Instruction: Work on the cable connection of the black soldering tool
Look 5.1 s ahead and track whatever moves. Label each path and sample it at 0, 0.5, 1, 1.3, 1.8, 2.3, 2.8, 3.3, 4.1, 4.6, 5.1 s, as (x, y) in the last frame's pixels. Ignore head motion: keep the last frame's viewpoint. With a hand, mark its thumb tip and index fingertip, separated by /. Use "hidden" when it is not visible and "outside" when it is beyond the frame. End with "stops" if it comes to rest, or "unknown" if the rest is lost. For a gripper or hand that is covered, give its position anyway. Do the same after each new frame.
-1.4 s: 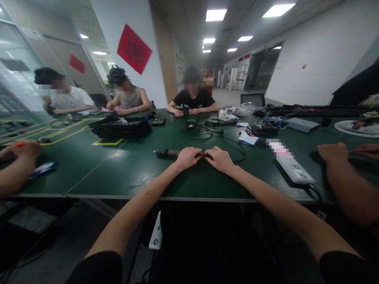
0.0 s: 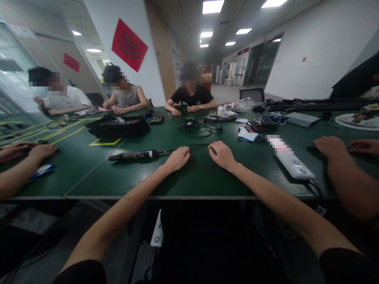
black soldering tool: (136, 155) (180, 155) (174, 152) (172, 152) stops
black power cable: (200, 144) (228, 136) (226, 138) stops
left hand: (190, 152)/(190, 156) (213, 166)/(211, 166) (198, 161)/(196, 163) (195, 160)/(196, 162) (196, 157)/(197, 154) stops
right hand: (211, 149)/(208, 149) (213, 148)/(211, 149) (204, 160)/(204, 157) (201, 161)/(201, 159) (201, 158)/(202, 158) (203, 158)/(205, 160) (202, 158)/(204, 160) (202, 158)/(203, 159) (202, 157)/(205, 159) stops

